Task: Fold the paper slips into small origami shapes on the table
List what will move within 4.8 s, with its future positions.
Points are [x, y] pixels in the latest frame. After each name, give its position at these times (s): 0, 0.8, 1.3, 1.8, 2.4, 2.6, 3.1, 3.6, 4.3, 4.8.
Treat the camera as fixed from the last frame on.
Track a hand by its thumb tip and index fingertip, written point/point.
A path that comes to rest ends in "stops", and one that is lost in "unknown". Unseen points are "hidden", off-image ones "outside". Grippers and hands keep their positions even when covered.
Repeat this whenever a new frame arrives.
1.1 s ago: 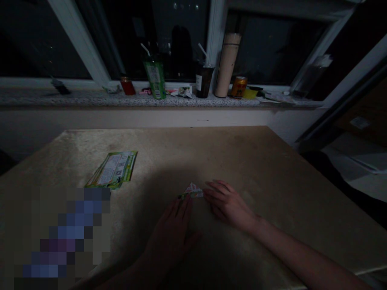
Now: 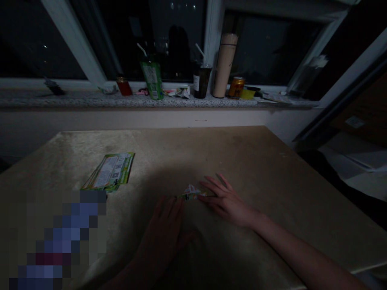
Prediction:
left hand: [196, 230]/[184, 204] [190, 231]/[181, 203] [184, 205]/[181, 189] [184, 202]/[193, 192] [182, 202]/[190, 187] [181, 201]/[192, 200] [182, 200]/[189, 197] [189, 224]/[198, 205] [200, 235]/[204, 204] [201, 238]/[208, 204]
right hand: [211, 204]/[198, 198] [216, 202]/[203, 200] [215, 203]/[204, 200] [205, 203]/[201, 199] [204, 198]/[200, 192] [203, 199]/[201, 199] [205, 199]/[203, 200] [206, 200]/[205, 197] [205, 197]/[207, 196] [206, 194]/[206, 193]

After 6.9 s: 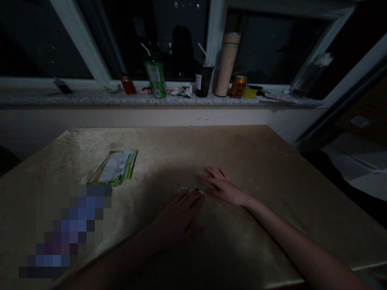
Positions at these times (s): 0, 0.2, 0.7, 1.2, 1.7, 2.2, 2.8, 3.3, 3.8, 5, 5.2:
small folded green and white paper slip: [191, 192] [191, 191] [188, 192] [192, 189] [188, 186] [191, 188] [193, 194] [196, 195] stops
left hand: [202, 229]/[207, 199] [200, 229]/[206, 199] [203, 235]/[212, 210] [194, 221]/[201, 211] [179, 199]/[182, 189] [186, 204]/[189, 191] [195, 209]/[196, 197] [190, 208]/[195, 207] [190, 212]/[195, 211] stops
right hand: [207, 191]/[199, 177] [208, 189]/[198, 180] [206, 201]/[189, 192] [202, 206]/[194, 196] [206, 210]/[196, 196] [203, 205]/[196, 192] [199, 210]/[193, 203] [198, 210]/[195, 205] [197, 207]/[200, 202] [198, 203]/[200, 199] [199, 203]/[200, 198]

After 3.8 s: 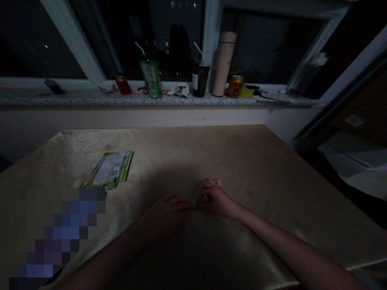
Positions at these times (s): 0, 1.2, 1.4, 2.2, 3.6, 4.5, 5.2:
small folded green and white paper slip: [197, 198] [195, 199] [195, 200] [201, 200] [195, 206] [194, 211] [188, 207]
left hand: [188, 215]/[193, 214] [188, 216]/[195, 211] [188, 216]/[195, 212] [183, 212]/[190, 207] [189, 212]/[194, 193] [190, 218]/[192, 185] [185, 214]/[189, 191]
right hand: [194, 209]/[197, 204] [195, 205]/[198, 200] [197, 205]/[198, 200] [207, 191]/[201, 187] [195, 199]/[190, 195] [189, 206]/[187, 196] [191, 205]/[185, 197]

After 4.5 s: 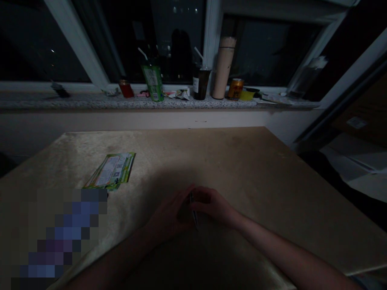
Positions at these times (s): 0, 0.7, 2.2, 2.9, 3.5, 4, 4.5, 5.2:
small folded green and white paper slip: [194, 213] [189, 208] [188, 200] [189, 200] [190, 203] [192, 204] [193, 203] [189, 196]
left hand: [190, 219]/[193, 186] [186, 215]/[189, 193] [181, 213]/[192, 192] [191, 198]/[191, 204] [189, 198]/[191, 206] [189, 198]/[191, 208] [189, 200]/[191, 209] [184, 194]/[188, 200]
right hand: [189, 208]/[187, 198] [191, 207]/[186, 198] [194, 194]/[192, 202] [192, 198]/[189, 195] [194, 194]/[193, 198] [194, 192]/[194, 197] [190, 207]/[192, 208] [193, 194]/[192, 202]

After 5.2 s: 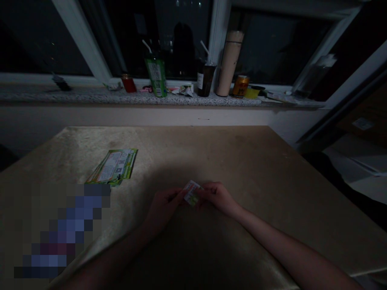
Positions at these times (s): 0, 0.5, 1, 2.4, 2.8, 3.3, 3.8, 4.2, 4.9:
small folded green and white paper slip: [192, 193] [190, 203] [192, 207] [190, 205] [190, 202] [191, 199] [191, 201] stops
left hand: [187, 191]/[190, 197] [188, 195]/[190, 204] [191, 197]/[195, 205] [185, 193]/[184, 204] [189, 196]/[189, 202] [188, 196]/[186, 185] [186, 211]/[193, 200] [187, 211]/[193, 200] [187, 209]/[193, 205]
right hand: [197, 192]/[195, 200] [193, 199]/[195, 204] [197, 201]/[199, 206] [188, 220]/[194, 223] [192, 221]/[194, 201] [198, 208]/[197, 200] [198, 208]/[196, 203] [198, 208]/[196, 203] [195, 212]/[195, 206]

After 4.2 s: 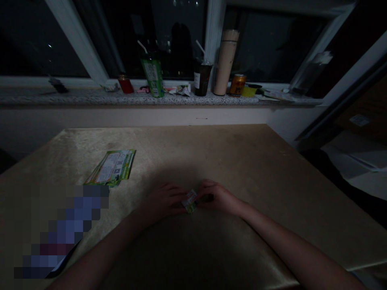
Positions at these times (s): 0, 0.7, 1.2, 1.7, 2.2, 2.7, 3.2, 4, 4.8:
left hand: [186, 210]/[192, 200] [186, 208]/[192, 204] [182, 207]/[192, 204] [185, 205]/[188, 204] [186, 198]/[184, 198] [186, 196]/[184, 198] [191, 197]/[189, 197] [192, 197]/[190, 198] [185, 197]/[182, 199]
right hand: [196, 207]/[195, 203] [193, 211]/[193, 205] [194, 210]/[194, 207] [193, 205]/[191, 205] [196, 201]/[200, 199] [196, 199]/[199, 198] [197, 196]/[199, 198] [194, 198]/[197, 200] [200, 195]/[198, 198]

